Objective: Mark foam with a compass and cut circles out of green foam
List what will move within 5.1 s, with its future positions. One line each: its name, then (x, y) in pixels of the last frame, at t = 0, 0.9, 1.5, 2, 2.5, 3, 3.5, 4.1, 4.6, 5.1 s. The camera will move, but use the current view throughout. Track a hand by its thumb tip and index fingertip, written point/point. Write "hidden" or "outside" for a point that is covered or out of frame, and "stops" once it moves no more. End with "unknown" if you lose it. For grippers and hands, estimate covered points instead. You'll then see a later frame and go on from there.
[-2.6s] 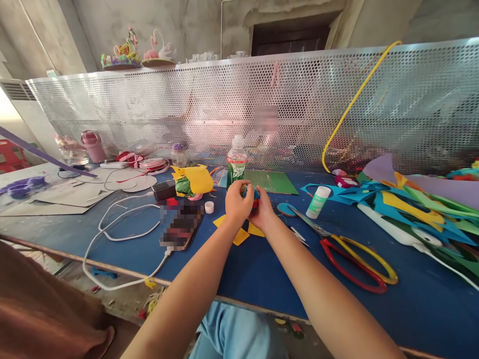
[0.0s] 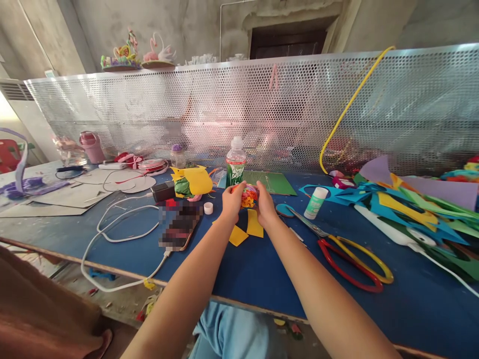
multicolored paper ball: (249, 196) (247, 194) (250, 194) (250, 195) (252, 195) (251, 194) (255, 191) (252, 184) (257, 195) (262, 187)
left hand: (248, 181)/(245, 187) (251, 182)/(245, 186) (250, 183)/(242, 186) (252, 183)/(244, 186) (248, 182)/(242, 186) (248, 183)/(241, 187) (249, 179)/(247, 186) (250, 177)/(245, 180) (244, 181)/(244, 186) (237, 179)/(241, 187)

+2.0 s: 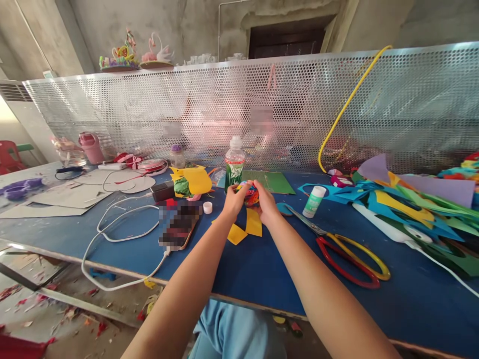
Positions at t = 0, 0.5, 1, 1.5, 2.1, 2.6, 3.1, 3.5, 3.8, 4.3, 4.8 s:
multicolored paper ball: (249, 194) (250, 195) (250, 193) (254, 190) (251, 184) (256, 194) (261, 187) (237, 190) (249, 208) (247, 206) (243, 205)
left hand: (251, 182)/(243, 186) (247, 181)/(241, 186) (246, 182)/(240, 186) (248, 179)/(246, 186) (248, 177)/(244, 179) (243, 180)/(243, 185) (236, 179)/(240, 187) (231, 177)/(235, 182) (244, 184)/(248, 190) (238, 184)/(246, 184) (229, 183)/(243, 182)
right hand: (255, 179)/(250, 185) (253, 183)/(249, 188) (254, 180)/(251, 185) (264, 176)/(254, 182) (266, 176)/(258, 182) (270, 176)/(265, 178) (275, 177)/(265, 177) (266, 181)/(256, 183) (250, 189)/(243, 194) (254, 186)/(244, 189) unknown

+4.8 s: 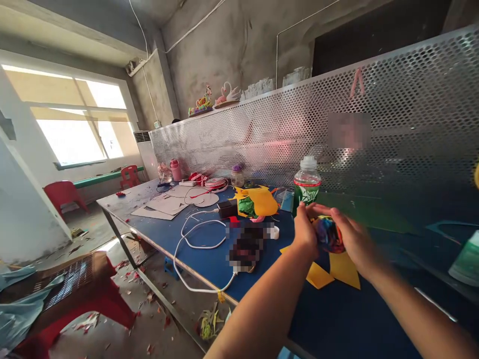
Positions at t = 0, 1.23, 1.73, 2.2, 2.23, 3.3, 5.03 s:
multicolored paper ball: (329, 233) (351, 221) (355, 222) (354, 220) (357, 221) (320, 213) (347, 207)
left hand: (307, 204)/(327, 204) (330, 203)/(342, 203) (328, 199)/(347, 206) unknown

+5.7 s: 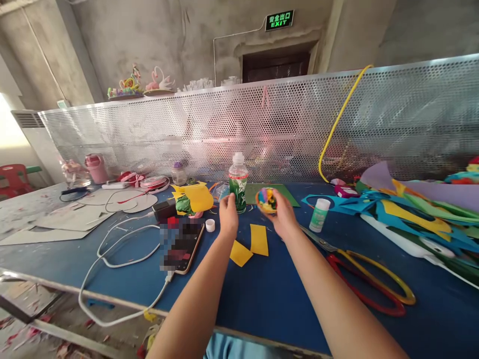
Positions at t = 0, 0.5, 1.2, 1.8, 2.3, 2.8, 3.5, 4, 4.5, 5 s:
multicolored paper ball: (266, 200) (248, 209) (247, 214) (244, 209) (275, 195) (246, 209) (243, 211) (249, 212) (248, 256) (279, 206)
left hand: (234, 194)/(233, 195) (236, 193)/(242, 197) (238, 194)/(242, 200) (240, 195)/(242, 202) (228, 194)/(231, 200) (227, 194)/(232, 198) (232, 195)/(236, 199) (238, 198)/(241, 204) (232, 197)/(233, 200) (242, 204)/(244, 205)
right hand: (274, 191)/(271, 190) (258, 198)/(257, 197) (253, 201)/(252, 202) (268, 192)/(261, 196) (285, 189)/(282, 188) (255, 201)/(254, 200) (251, 204)/(250, 201) (262, 197)/(254, 201) (240, 261)/(233, 236) (273, 205)/(279, 192)

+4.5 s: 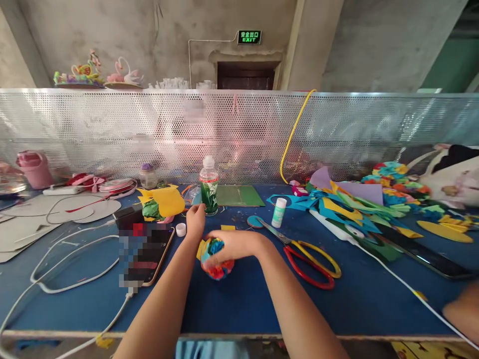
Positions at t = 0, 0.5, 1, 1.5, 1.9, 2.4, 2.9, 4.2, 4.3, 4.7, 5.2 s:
multicolored paper ball: (216, 259) (244, 209) (223, 214) stops
green and white glue stick: (278, 212) (278, 212) (278, 212) (246, 213) (258, 211) (248, 218) (239, 234) stops
white plastic cap: (180, 229) (180, 229) (180, 229) (180, 229) (180, 229) (203, 219) (238, 204) (233, 199) (230, 198) (218, 188) (249, 242)
left hand: (203, 202)/(204, 205) (213, 208)/(215, 209) (240, 237)/(236, 224) (245, 228)/(242, 221) (222, 226)/(217, 216) (202, 223)/(201, 220) (245, 213)/(238, 199) (240, 207)/(233, 195) (238, 204)/(229, 193) (226, 189)/(219, 182) (260, 253)/(260, 242)
right hand: (208, 266)/(203, 242) (239, 208)/(246, 195) (277, 222)/(286, 216) (240, 215)/(245, 213) (251, 211)/(253, 210) (243, 222)/(245, 216) (233, 244)/(230, 228) (260, 211)/(257, 211) (263, 210)/(260, 210) (253, 231)/(250, 235) (262, 203)/(257, 201)

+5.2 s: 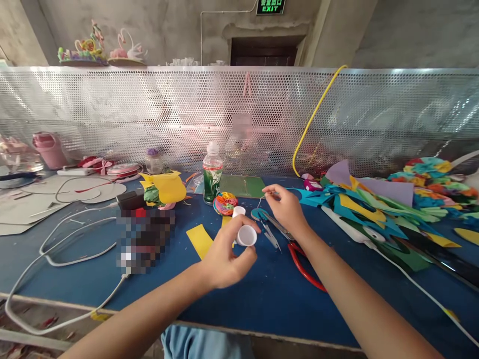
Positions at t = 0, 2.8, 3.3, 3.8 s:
white plastic cap: (246, 236) (232, 243) stops
thin metal pin: (260, 200) hidden hidden (242, 244)
left hand: (258, 249)/(260, 236) (243, 255)/(238, 242) stops

